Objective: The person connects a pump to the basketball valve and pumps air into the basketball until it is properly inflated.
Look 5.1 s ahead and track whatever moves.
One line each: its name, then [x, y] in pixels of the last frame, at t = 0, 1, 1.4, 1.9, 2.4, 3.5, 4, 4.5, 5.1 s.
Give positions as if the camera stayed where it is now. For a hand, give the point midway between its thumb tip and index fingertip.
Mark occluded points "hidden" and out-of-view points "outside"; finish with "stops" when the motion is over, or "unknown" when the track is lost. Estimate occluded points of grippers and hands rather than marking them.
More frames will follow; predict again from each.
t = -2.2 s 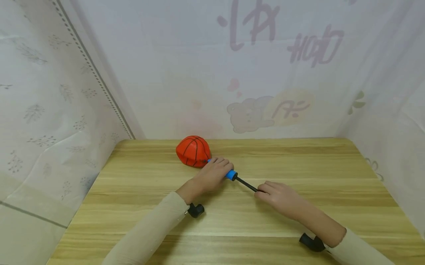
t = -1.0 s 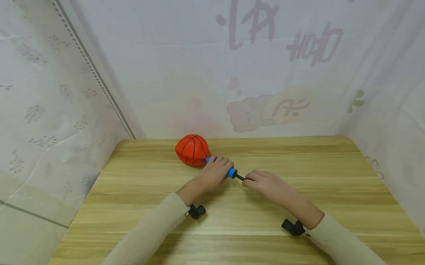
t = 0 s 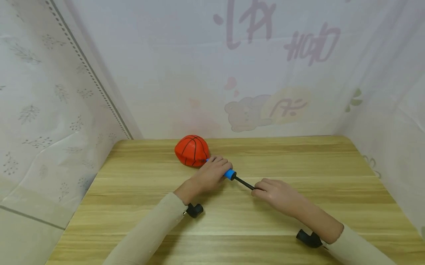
right hand: [249, 195] [246, 190] [237, 186] [242, 189] [257, 199] [237, 184] [240, 191] [257, 203] [244, 190]

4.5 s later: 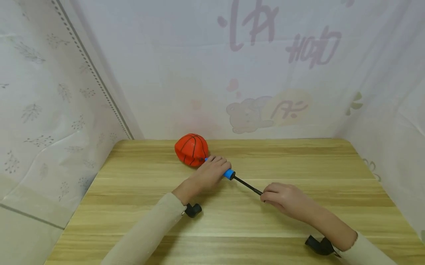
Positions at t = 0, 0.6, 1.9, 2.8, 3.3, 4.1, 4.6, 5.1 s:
right hand: [258, 203] [245, 191] [255, 203] [240, 188] [238, 188] [257, 198] [243, 187] [236, 183]

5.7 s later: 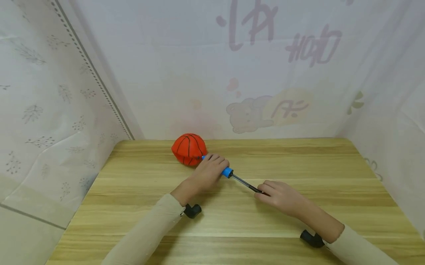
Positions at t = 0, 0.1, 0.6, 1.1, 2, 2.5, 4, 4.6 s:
right hand: [254, 197] [256, 198] [251, 191] [235, 182] [253, 194] [253, 195] [254, 197] [250, 193]

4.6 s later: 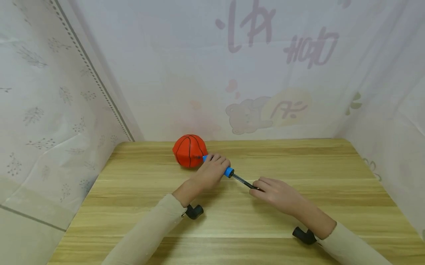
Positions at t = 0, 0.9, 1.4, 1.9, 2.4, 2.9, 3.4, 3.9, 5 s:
right hand: [249, 194] [237, 187] [253, 198] [255, 197] [240, 187] [233, 183] [248, 196] [254, 200] [232, 183]

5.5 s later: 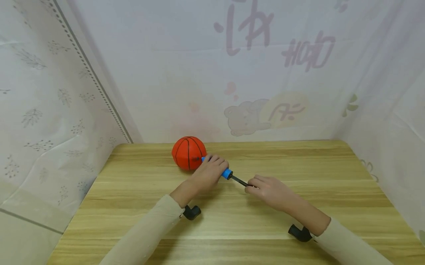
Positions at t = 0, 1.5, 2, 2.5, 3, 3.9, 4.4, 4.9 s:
right hand: [242, 192] [236, 187] [230, 184] [236, 187] [248, 197] [235, 185] [232, 183] [247, 193]

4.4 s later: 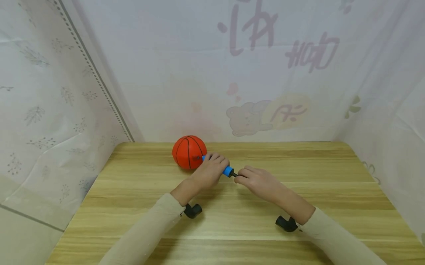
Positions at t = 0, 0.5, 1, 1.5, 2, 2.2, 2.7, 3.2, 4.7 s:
right hand: [233, 183] [248, 193] [256, 199] [243, 189] [234, 182] [237, 186] [255, 199] [246, 193] [252, 197]

